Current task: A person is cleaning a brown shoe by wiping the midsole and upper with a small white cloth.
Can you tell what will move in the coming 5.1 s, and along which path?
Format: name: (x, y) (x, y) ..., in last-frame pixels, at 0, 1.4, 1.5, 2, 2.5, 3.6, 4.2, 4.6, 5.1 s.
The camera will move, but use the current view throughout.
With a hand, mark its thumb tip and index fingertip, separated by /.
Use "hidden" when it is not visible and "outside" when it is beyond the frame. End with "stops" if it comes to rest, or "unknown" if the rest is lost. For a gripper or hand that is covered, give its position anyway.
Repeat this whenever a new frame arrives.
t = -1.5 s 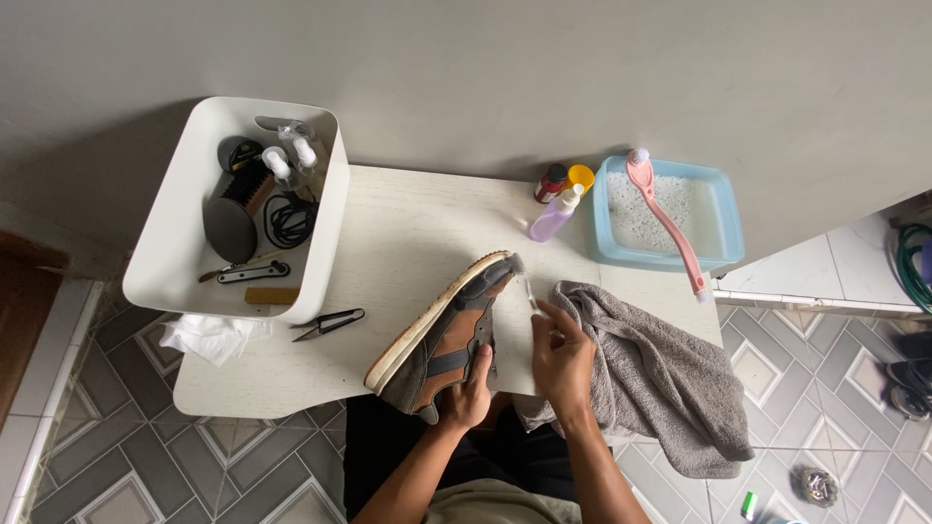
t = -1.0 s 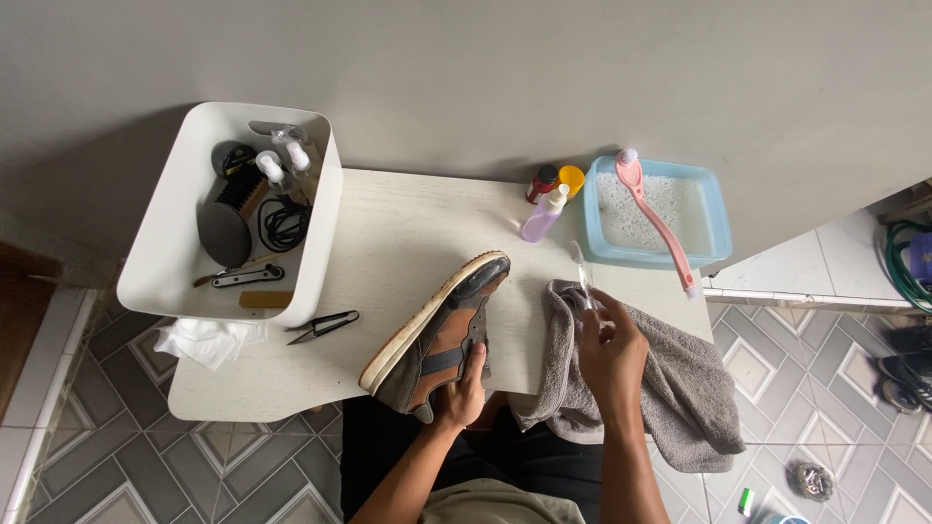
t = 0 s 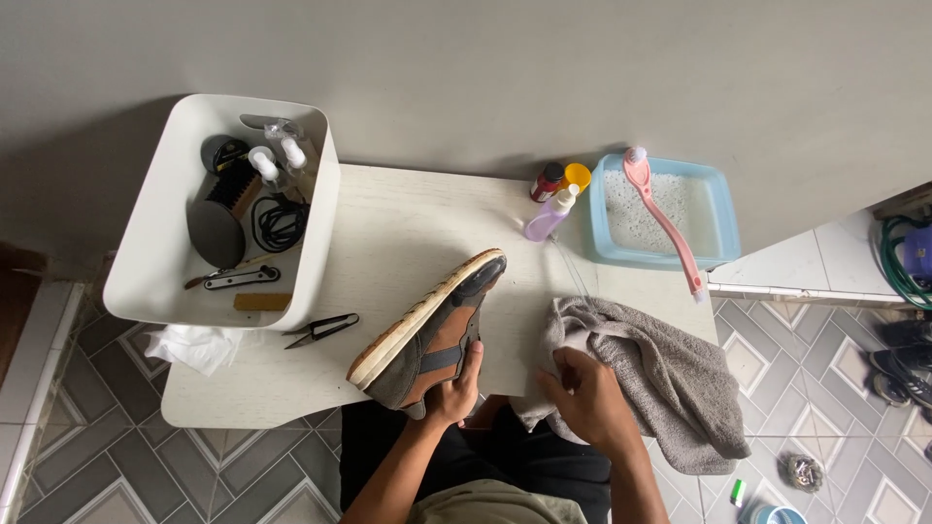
grey towel: (650, 378) (622, 362) stops
left hand: (484, 358)/(480, 342) (494, 379)/(490, 355) (499, 379)/(495, 355) (494, 373)/(498, 361) (492, 366)/(493, 354) (483, 360)/(487, 347) (474, 363)/(485, 349) (491, 361)/(494, 349) (493, 365)/(494, 352)
right hand: (540, 375)/(553, 380) (505, 311)/(498, 307) (524, 298)/(518, 293) (502, 313)/(495, 299) (530, 289)/(526, 273) (519, 299)/(514, 279) (515, 302)/(507, 285) (522, 295)/(519, 280) (526, 290)/(521, 275)

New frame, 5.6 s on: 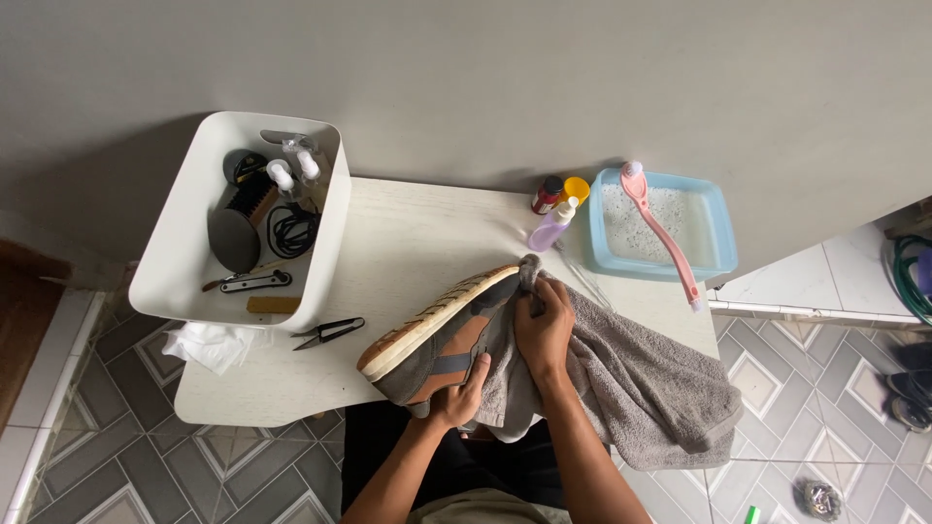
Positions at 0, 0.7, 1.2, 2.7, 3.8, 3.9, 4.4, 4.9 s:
brown and grey sneaker: (437, 339) (438, 345) (460, 356) (447, 363) (427, 343) (424, 341) (421, 320) (420, 320)
left hand: (496, 373)/(494, 356) (407, 395)/(432, 350) (382, 392)/(416, 344) (411, 430)/(435, 368) (485, 368)/(470, 339) (479, 366)/(470, 341) (469, 321)/(466, 351) (467, 339)/(465, 347)
right hand: (529, 300)/(527, 287) (518, 292)/(514, 266) (515, 293)/(517, 269) (516, 290)/(517, 275) (513, 309)/(506, 302) (524, 308)/(521, 296) (523, 317)/(527, 311) (532, 319)/(535, 315)

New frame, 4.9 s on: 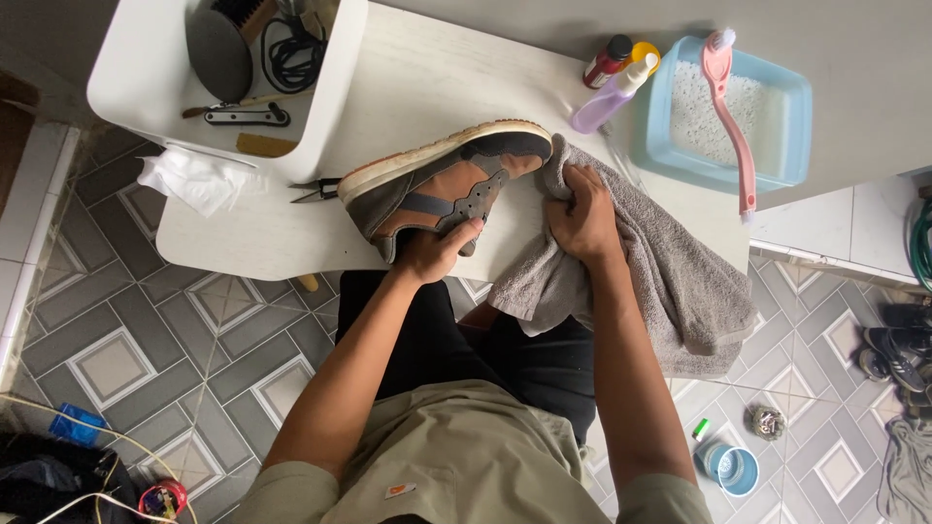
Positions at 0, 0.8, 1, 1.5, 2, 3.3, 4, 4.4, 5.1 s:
brown and grey sneaker: (440, 186) (439, 185) (439, 184) (440, 186) (437, 179) (441, 178) (453, 211) (434, 221) (437, 233)
grey towel: (641, 265) (634, 260) (632, 262) (632, 262) (634, 262) (644, 247) (651, 254) stops
left hand: (491, 214)/(485, 225) (489, 204)/(480, 235) (495, 206)/(479, 238) (494, 223)/(493, 218) (492, 205)/(485, 233) (486, 209)/(492, 192) (480, 270)/(478, 255) (487, 288)/(489, 276) (481, 284)/(491, 272)
right hand: (561, 206)/(567, 202) (566, 211)/(570, 204) (567, 212)/(571, 204) (568, 208)/(567, 198) (572, 204)/(569, 190) (567, 176)/(568, 175) (569, 191)/(570, 182) (572, 205)/(572, 203) (564, 182)/(567, 191)

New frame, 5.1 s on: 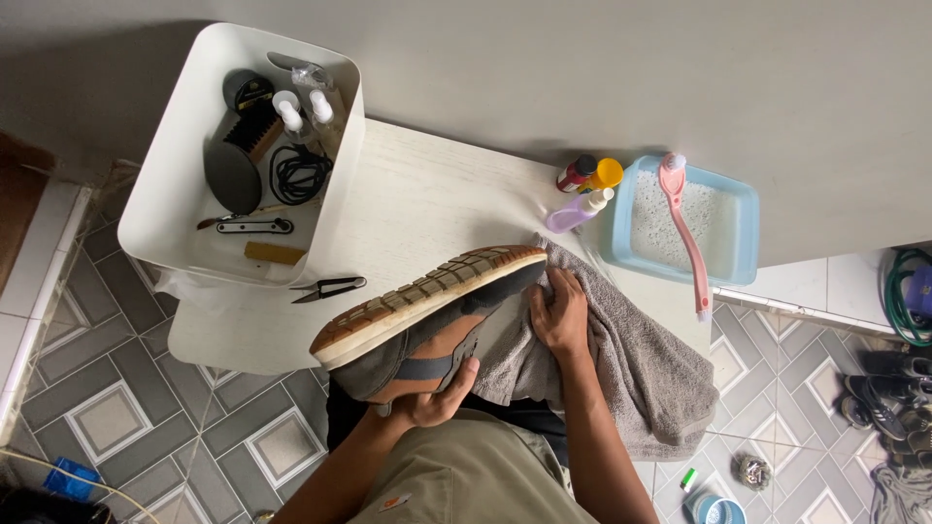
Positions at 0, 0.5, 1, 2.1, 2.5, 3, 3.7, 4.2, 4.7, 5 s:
brown and grey sneaker: (422, 326) (417, 302) (419, 299) (423, 307) (422, 307) (424, 302) (422, 302) (422, 301) (422, 302) (428, 306)
clear toothbrush: (590, 252) (590, 252) (590, 252) (590, 252) (590, 252) (587, 243) (582, 231) (568, 257) (534, 276) (527, 267)
purple spray bottle: (575, 213) (575, 213) (591, 221) (510, 281) (547, 258) (545, 195) (537, 209) stops
left hand: (463, 374)/(472, 364) (462, 344)/(458, 327) (466, 344)/(464, 334) (462, 347)/(462, 326) (463, 349)/(466, 336) (467, 357)/(466, 332) (464, 346)/(467, 333) (463, 347)/(465, 331) (470, 355)/(469, 335) (457, 343)/(472, 334)
right hand: (536, 286)/(540, 292) (573, 257)/(602, 247) (593, 217)/(643, 189) (500, 295)/(501, 257) (530, 265)/(548, 220) (533, 186)/(549, 164) (578, 265)/(583, 232) (580, 264)/(577, 256) (537, 289)/(534, 272) (518, 286)/(518, 258)

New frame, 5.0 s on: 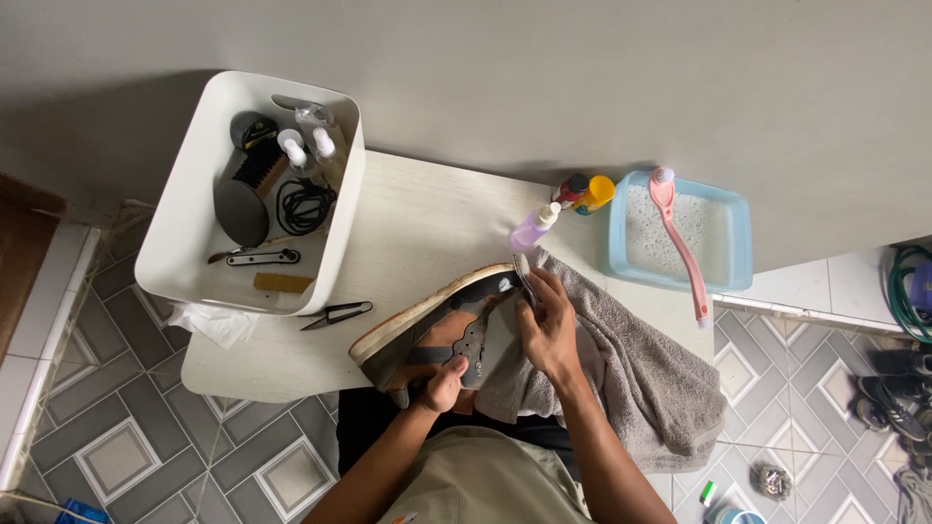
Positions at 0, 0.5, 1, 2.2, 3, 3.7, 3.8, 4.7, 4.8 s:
clear toothbrush: (527, 284) (526, 284) (528, 305) (511, 304) (649, 245) (669, 269) (659, 277) (518, 307) (537, 300)
left hand: (463, 363)/(477, 354) (470, 366)/(480, 349) (478, 374)/(476, 352) (494, 371)/(505, 353) (488, 367)/(502, 355) (485, 371)/(493, 359) (485, 370)/(492, 359) (484, 367)/(488, 351) (491, 371)/(486, 351)
right hand: (519, 303)/(518, 276) (529, 311)/(520, 272) (534, 329)/(534, 291) (527, 328)/(512, 310) (663, 261)/(658, 255) (672, 293)/(674, 279) (664, 303)/(665, 287) (536, 333)/(531, 319) (551, 321)/(544, 310)

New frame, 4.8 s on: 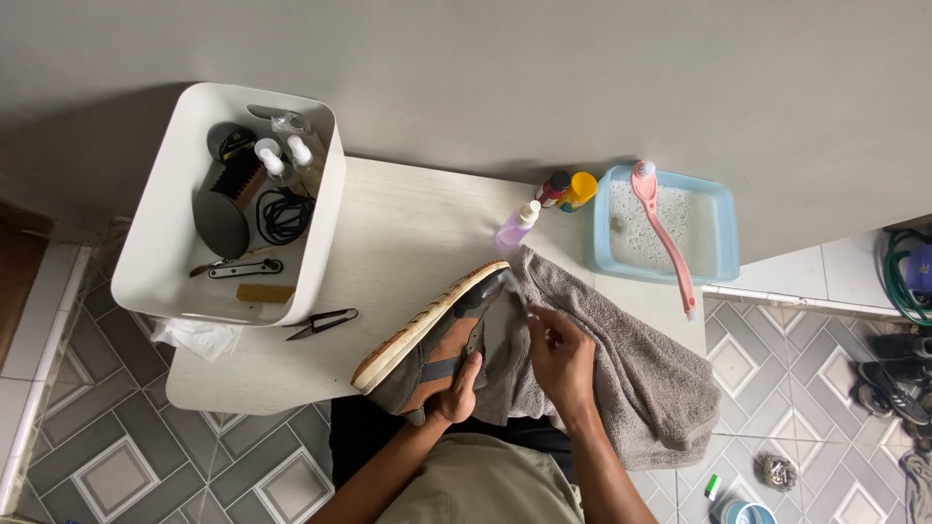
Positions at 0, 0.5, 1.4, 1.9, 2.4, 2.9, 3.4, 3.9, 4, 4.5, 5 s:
clear toothbrush: (521, 301) (490, 305) (490, 302) (471, 316) (497, 298) (510, 294) (519, 290) (501, 298) (520, 294) (511, 295) (491, 296)
left hand: (484, 374)/(477, 354) (475, 370)/(476, 354) (473, 372)/(475, 357) (482, 352)/(479, 325) (492, 348)/(487, 317) (472, 356)/(485, 341) (480, 377)/(491, 362) (484, 375)/(483, 360) (494, 379)/(486, 362) (481, 371)/(475, 354) (482, 364)/(469, 341)
right hand: (535, 322)/(528, 311) (501, 329)/(497, 317) (507, 327)/(499, 315) (488, 339)/(483, 329) (509, 325)/(505, 314) (525, 316)/(519, 308) (534, 312)/(528, 301) (511, 325)/(506, 315) (528, 321)/(524, 309) (518, 320)/(518, 307) (497, 329)/(496, 317)

